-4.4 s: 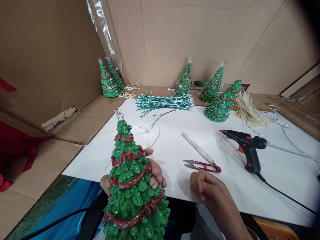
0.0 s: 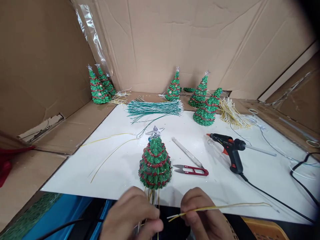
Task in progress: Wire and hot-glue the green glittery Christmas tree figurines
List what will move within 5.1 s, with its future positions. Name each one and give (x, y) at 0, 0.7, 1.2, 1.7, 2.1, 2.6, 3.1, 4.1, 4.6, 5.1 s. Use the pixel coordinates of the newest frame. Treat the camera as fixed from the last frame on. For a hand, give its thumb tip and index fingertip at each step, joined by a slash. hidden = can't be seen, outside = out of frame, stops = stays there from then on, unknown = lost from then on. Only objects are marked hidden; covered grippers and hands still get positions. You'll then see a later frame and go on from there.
green glittery Christmas tree figurine: (155, 162) (159, 162) (162, 162) (163, 162) (163, 162) (161, 161) (154, 157) stops
yellow and white wire pair: (218, 207) (219, 183) (224, 196) (207, 211) (193, 218) (195, 210) (174, 206) (177, 166) (165, 166) (165, 172)
left hand: (161, 214)/(156, 216) (165, 191)/(147, 151) (173, 196)/(150, 150) (176, 191)/(151, 150) (178, 191)/(151, 150) (178, 195)/(150, 149) (157, 175)/(141, 152) (151, 175)/(143, 154) stops
right hand: (190, 208)/(182, 210) (187, 185)/(178, 190) (187, 184)/(179, 188) (190, 184)/(182, 186) (186, 189)/(178, 191) (186, 184)/(177, 174) (170, 189)/(162, 184) (159, 187)/(154, 198) (170, 224)/(163, 230) unknown

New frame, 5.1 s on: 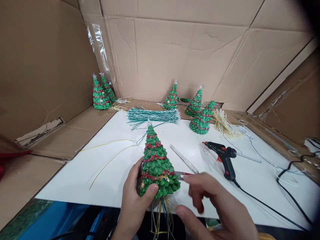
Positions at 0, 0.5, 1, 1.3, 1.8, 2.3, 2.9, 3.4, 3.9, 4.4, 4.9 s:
yellow and white wire pair: (166, 177) (163, 178) (164, 176) (163, 177) (160, 180) (158, 178) hidden hidden hidden hidden hidden
red thread snips: (186, 176) (186, 176) (186, 176) (186, 176) hidden hidden (188, 176) (201, 170) (185, 177) (181, 171) (177, 172)
left hand: (154, 179)/(145, 159) (157, 181)/(146, 158) (157, 181)/(147, 158) (157, 182)/(147, 159) (159, 185)/(148, 159) (157, 179)/(146, 158) (158, 178)/(145, 157) (158, 180)/(154, 164) (159, 181)/(157, 166) (160, 183)/(157, 164) (160, 184)/(158, 165)

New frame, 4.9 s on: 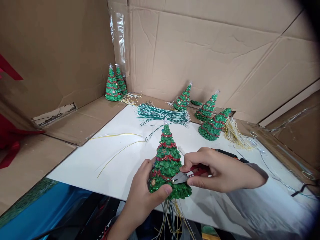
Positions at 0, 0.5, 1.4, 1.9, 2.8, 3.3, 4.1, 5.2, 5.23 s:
red thread snips: (191, 175) (190, 174) (189, 180) (190, 179) (212, 164) (205, 182) stops
left hand: (172, 184)/(167, 164) (173, 185)/(168, 163) (172, 183)/(167, 163) (172, 184)/(167, 165) (170, 180)/(165, 164) (171, 178)/(163, 160) (173, 180)/(163, 161) (168, 173)/(161, 158) (168, 173)/(161, 158)
right hand: (185, 184)/(188, 180) (185, 186)/(186, 178) (185, 185)/(185, 183) (184, 187)/(185, 184) (201, 168)/(202, 169) (192, 177)/(189, 176) (176, 172)/(176, 183) (225, 170)/(230, 170) (224, 169)/(227, 170)

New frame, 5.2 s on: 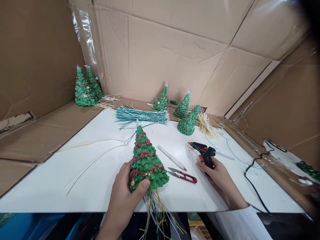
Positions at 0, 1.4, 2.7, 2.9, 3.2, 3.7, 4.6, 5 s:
green glittery Christmas tree figurine: (146, 162) (146, 162) (146, 162) (146, 163) (145, 162) (147, 165) (149, 167) (150, 168)
black and orange hot glue gun: (205, 151) (199, 188) (204, 156) (200, 158) stops
left hand: (146, 174)/(141, 161) (148, 177)/(142, 162) (148, 177)/(143, 163) (146, 175)/(143, 163) (144, 173)/(144, 166) (141, 171)/(145, 171) (156, 178)/(151, 159) (162, 175)/(159, 165)
right hand: (198, 160)/(202, 160) (198, 185)/(202, 193) (196, 160)/(201, 167) (195, 163)/(198, 165) (192, 186)/(196, 184) (147, 189)/(151, 200) (153, 184)/(149, 199) (155, 185)/(150, 197)

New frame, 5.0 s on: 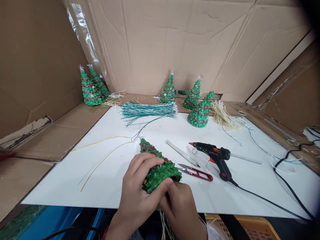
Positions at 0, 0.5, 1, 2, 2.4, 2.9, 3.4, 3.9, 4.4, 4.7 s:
left hand: (169, 175)/(165, 164) (166, 172)/(163, 168) (165, 174)/(162, 166) (160, 179)/(164, 180) (135, 174)/(145, 187) (173, 177)/(163, 163) (165, 173)/(164, 168) stops

